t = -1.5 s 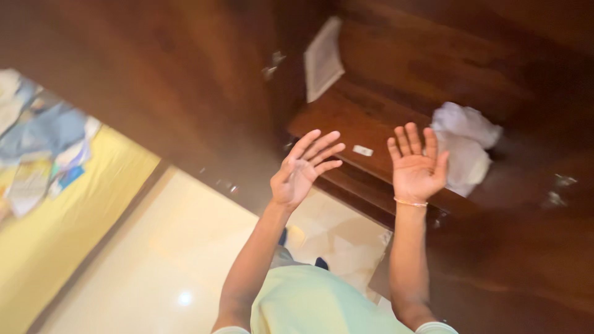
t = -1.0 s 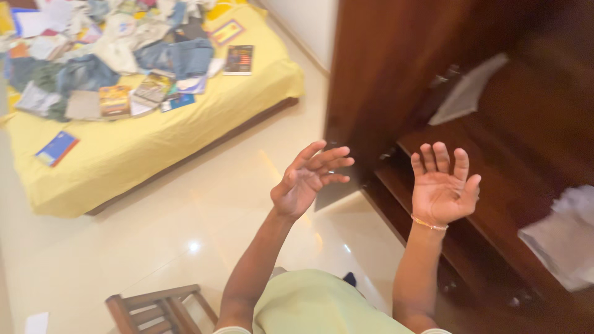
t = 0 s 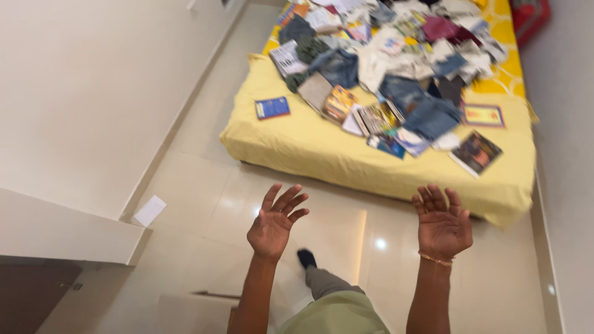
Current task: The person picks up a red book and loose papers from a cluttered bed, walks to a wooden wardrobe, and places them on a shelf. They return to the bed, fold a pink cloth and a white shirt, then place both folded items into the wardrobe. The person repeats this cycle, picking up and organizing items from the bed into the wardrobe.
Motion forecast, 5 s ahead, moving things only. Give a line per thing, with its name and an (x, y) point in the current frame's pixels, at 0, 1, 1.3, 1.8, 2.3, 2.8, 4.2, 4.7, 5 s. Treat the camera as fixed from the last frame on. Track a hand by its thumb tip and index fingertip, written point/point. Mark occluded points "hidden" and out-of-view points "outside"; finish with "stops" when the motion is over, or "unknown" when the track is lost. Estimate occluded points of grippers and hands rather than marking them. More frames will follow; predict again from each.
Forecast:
left hand: (258, 211)/(279, 184) (90, 34)/(107, 24) outside outside outside outside outside outside outside
right hand: (468, 212)/(450, 190) (241, 7)/outside outside outside outside outside outside outside outside

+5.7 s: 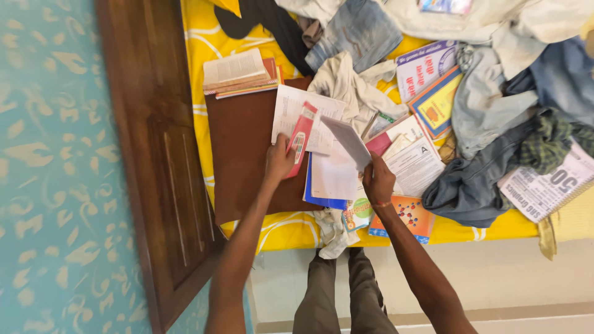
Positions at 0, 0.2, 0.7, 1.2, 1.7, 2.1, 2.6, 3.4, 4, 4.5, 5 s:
red book: (301, 139) (298, 168) (370, 286) outside outside outside outside outside outside hidden hidden
thick white booklet with dense print: (346, 142) (368, 168) (490, 232) outside outside outside outside outside outside outside outside
left hand: (293, 148)/(287, 141) (293, 187)/(286, 184) (366, 328)/(354, 318) outside outside outside outside outside outside unknown
right hand: (371, 163)/(371, 152) (398, 191)/(400, 178) (534, 307)/(544, 293) outside outside outside outside outside outside unknown

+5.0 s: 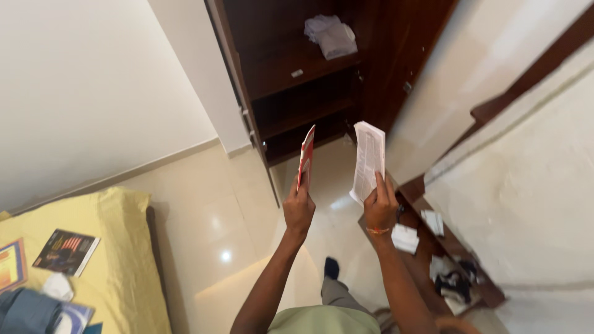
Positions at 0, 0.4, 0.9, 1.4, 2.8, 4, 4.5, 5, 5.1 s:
red book: (306, 160) (307, 90) (282, 34) (264, 9) (227, 33) (225, 46) (227, 50) stops
thick white booklet with dense print: (368, 162) (357, 81) (310, 19) outside (228, 24) (230, 37) (232, 41) (225, 38) (226, 39)
left hand: (302, 190)/(304, 171) (307, 114)/(307, 95) (283, 51)/(281, 33) (270, 24)/(265, 7) (236, 39)/(227, 33) (232, 52)/(233, 56) (237, 53)/(240, 63) (233, 51)/(237, 64) (233, 50)/(236, 63)
right hand: (380, 189)/(378, 172) (369, 101)/(367, 88) (325, 36)/(321, 23) (298, 9)/outside (238, 44)/(234, 35) (238, 54)/(229, 46) (239, 51)/(237, 62) (228, 42)/(227, 49) (231, 44)/(231, 50)

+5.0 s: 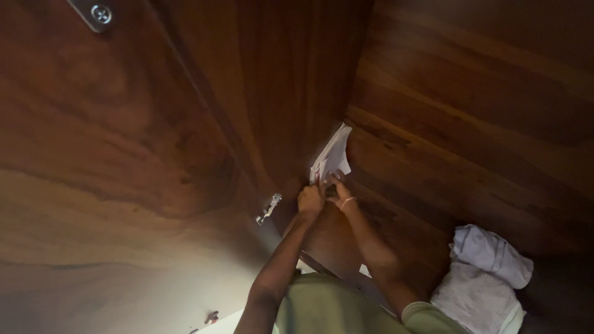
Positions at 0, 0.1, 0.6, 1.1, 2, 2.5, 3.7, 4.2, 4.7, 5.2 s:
red book: (320, 173) (319, 172) (320, 173) (319, 179) (319, 198) hidden hidden hidden hidden hidden
left hand: (323, 181)/(316, 193) (324, 180)/(316, 191) (324, 182)/(316, 191) (325, 183)/(318, 188) (267, 235)/(298, 213) outside outside outside outside outside
right hand: (326, 169)/(326, 167) (328, 173)/(330, 171) (331, 166)/(326, 165) (339, 165)/(335, 166) (383, 197)/(358, 179) (334, 295)/(303, 267) outside outside outside outside

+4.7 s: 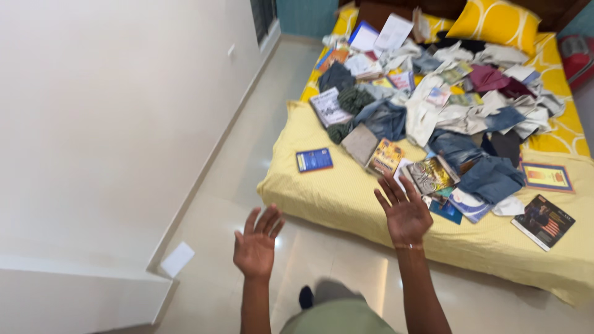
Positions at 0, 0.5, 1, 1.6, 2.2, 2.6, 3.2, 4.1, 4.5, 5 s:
left hand: (234, 232)/(259, 208) (171, 123)/(192, 109) (156, 47)/(175, 40) outside outside outside outside outside outside/(412, 0) (411, 23)/(418, 22)
right hand: (420, 195)/(401, 175) (322, 99)/(314, 89) (275, 34)/(273, 27) (268, 0)/outside outside outside outside outside (391, 5)/(396, 9) (393, 23)/(397, 26)

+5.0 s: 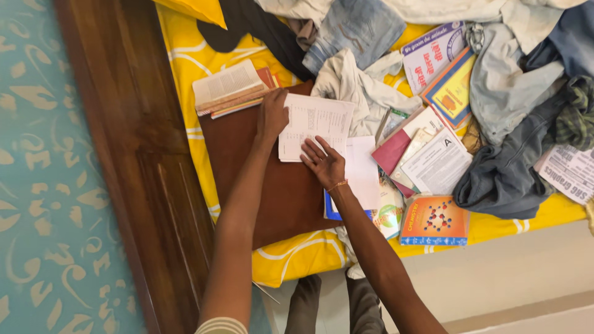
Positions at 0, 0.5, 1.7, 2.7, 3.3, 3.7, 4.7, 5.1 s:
white paper with two text columns: (316, 128) (317, 129) (324, 178) (372, 176) (404, 185) (483, 227) outside outside
white exam booklet marked A: hidden hidden (316, 126) (322, 151) (334, 195) (427, 333) outside outside
left hand: (286, 108)/(286, 89) (283, 108)/(290, 97) (284, 179)/(279, 184) (304, 130)/(304, 128) (315, 216)/(300, 194) outside outside outside
right hand: (328, 145)/(317, 137) (326, 148)/(316, 139) (335, 200)/(334, 194) (384, 204)/(390, 190) (429, 226)/(430, 208) (550, 304)/(546, 272) outside outside

